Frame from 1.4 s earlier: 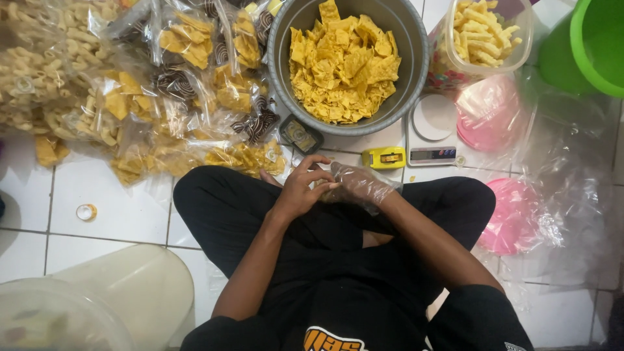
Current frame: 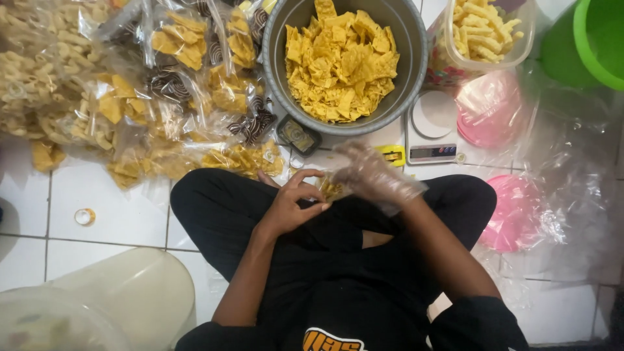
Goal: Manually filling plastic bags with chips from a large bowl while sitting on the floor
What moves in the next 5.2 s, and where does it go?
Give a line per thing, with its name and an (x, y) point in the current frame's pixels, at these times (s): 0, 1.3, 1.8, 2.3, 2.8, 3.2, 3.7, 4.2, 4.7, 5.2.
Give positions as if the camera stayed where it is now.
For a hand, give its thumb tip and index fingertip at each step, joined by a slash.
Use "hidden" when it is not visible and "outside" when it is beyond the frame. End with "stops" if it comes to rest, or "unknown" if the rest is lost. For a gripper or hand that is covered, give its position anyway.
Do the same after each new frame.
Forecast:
clear plastic bag of yellow chips: (331, 187) (335, 186) (339, 182) (339, 181) (338, 187) (340, 189) (341, 190) (338, 189) (342, 189) (346, 188)
left hand: (328, 207)/(324, 204) (318, 193)/(310, 191) (321, 188)/(320, 185) (317, 166)/(312, 151) (313, 171)/(308, 159) (326, 197)/(328, 186) (328, 185)/(318, 196) (319, 189)/(315, 193) (333, 191)/(326, 192) (363, 165)/(359, 162)
right hand: (341, 181)/(337, 180) (363, 193)/(368, 194) (363, 187)/(365, 184) (376, 169)/(379, 162) (368, 191)/(362, 175) (364, 194)/(365, 188) (369, 185)/(367, 184) (360, 199)/(361, 193) (361, 200)/(358, 191) (359, 197)/(361, 196)

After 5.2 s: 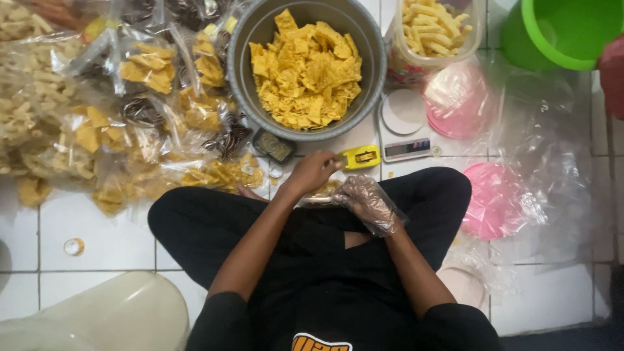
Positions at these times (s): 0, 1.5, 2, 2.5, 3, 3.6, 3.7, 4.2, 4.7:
left hand: (338, 167)/(335, 165) (323, 157)/(332, 156) (329, 160)/(332, 158) (329, 163)/(324, 165) (330, 161)/(324, 165) (326, 160)/(324, 162) (323, 159)/(323, 162) (327, 164)/(331, 155) (336, 165)/(336, 162)

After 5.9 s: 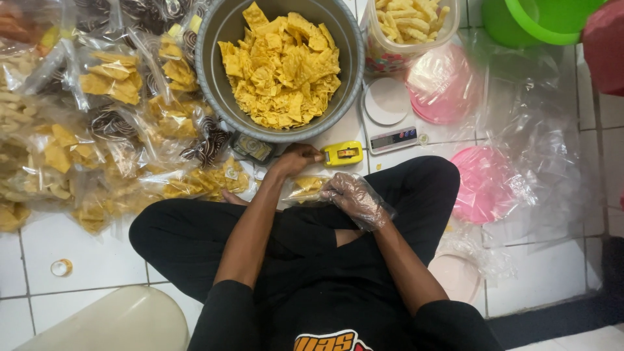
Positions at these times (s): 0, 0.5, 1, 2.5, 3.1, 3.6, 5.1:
clear plastic bag of yellow chips: (307, 188) (308, 192) (320, 186) (310, 190) (310, 191) (311, 192) (148, 145)
left hand: (321, 160)/(320, 159) (318, 158)/(316, 156) (313, 197)/(327, 167) (311, 193)/(310, 153) (309, 188)/(304, 156) (316, 203)/(315, 183) (138, 166)/(112, 155)
right hand: (323, 197)/(324, 193) (324, 197)/(326, 194) (324, 194)/(326, 192) (320, 196)/(317, 188) (318, 198)/(319, 163) (316, 193)/(322, 166) (325, 172)/(327, 167)

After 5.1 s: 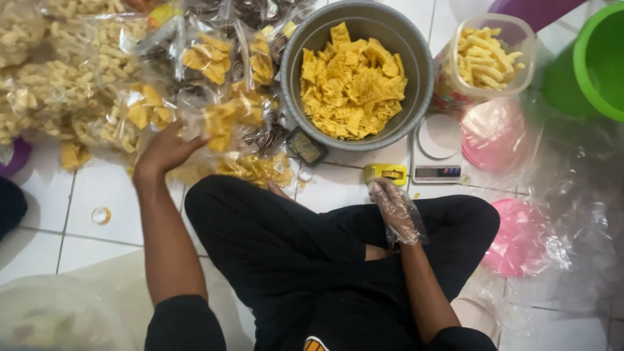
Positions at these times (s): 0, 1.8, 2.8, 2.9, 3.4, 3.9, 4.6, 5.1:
clear plastic bag: hidden (579, 170) (372, 174) (367, 176) (368, 185) (354, 188) (363, 185) (377, 186)
left hand: (209, 137)/(187, 124) (284, 157)/(283, 151) (314, 169)/(311, 140) (316, 168)/(320, 146) (325, 173)/(322, 177) (343, 202)/(343, 201) (357, 194)/(353, 193) (361, 196)/(361, 197)
right hand: (369, 183)/(370, 179) (546, 158)/(554, 158) (429, 153)/(427, 150) (423, 153)/(419, 149) (413, 151)/(417, 143) (344, 196)/(353, 171) (368, 213)/(360, 198) (380, 205)/(371, 202)

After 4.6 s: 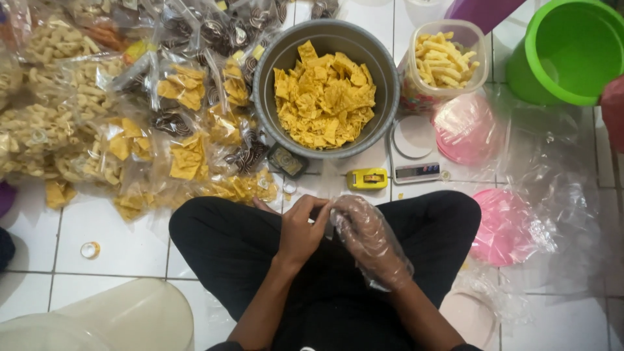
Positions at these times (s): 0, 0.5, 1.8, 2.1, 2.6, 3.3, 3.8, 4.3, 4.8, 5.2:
clear plastic bag: (333, 195) (350, 195) (332, 213) (317, 224) (280, 177) (263, 138) (273, 134) (261, 141) (269, 133) (269, 134)
handful of yellow chips: hidden hidden hidden hidden hidden (340, 106) (334, 112) (246, 140) (251, 142) (252, 142)
left hand: (331, 204)/(327, 204) (337, 206)/(337, 207) (317, 209)/(303, 198) (294, 204)/(285, 194) (227, 167)/(238, 161) (216, 137)/(226, 135) (234, 133)/(237, 131) (239, 134)/(246, 130) (228, 135)/(246, 129) (230, 136)/(247, 129)
right hand: (339, 222)/(329, 209) (353, 212)/(346, 211) (334, 203)/(332, 184) (310, 228)/(295, 204) (385, 186)/(327, 171) (332, 110)/(343, 89) (317, 126)/(323, 113) (280, 146)/(270, 136) (345, 115)/(347, 89) (347, 118)/(346, 90)

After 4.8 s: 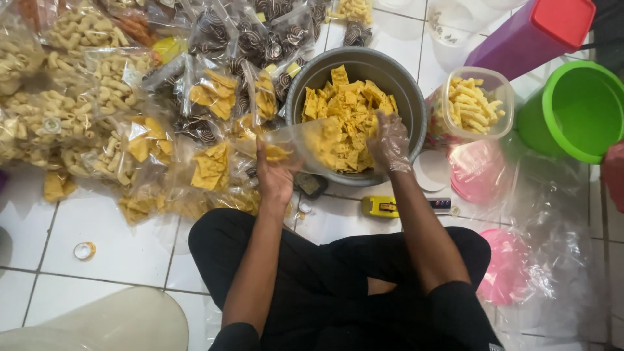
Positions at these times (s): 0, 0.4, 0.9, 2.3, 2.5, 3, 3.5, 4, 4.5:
clear plastic bag: (295, 145) (295, 146) (295, 146) (298, 142) (289, 144) (306, 158) (301, 142) (309, 146) (316, 148)
left hand: (256, 142)/(271, 137) (258, 143)/(272, 137) (258, 143)/(272, 138) (260, 146)/(277, 134) (265, 149)/(289, 134) (269, 150)/(311, 144) (256, 147)/(288, 139) (267, 147)/(287, 139) (278, 146)/(298, 139)
right hand: (371, 138)/(376, 113) (370, 140)/(372, 113) (373, 135)/(374, 120) (306, 153)/(300, 126) (299, 158)/(297, 134) (295, 159)/(289, 145) (372, 84)/(368, 77) (345, 155)/(353, 132) (345, 154)/(347, 150)

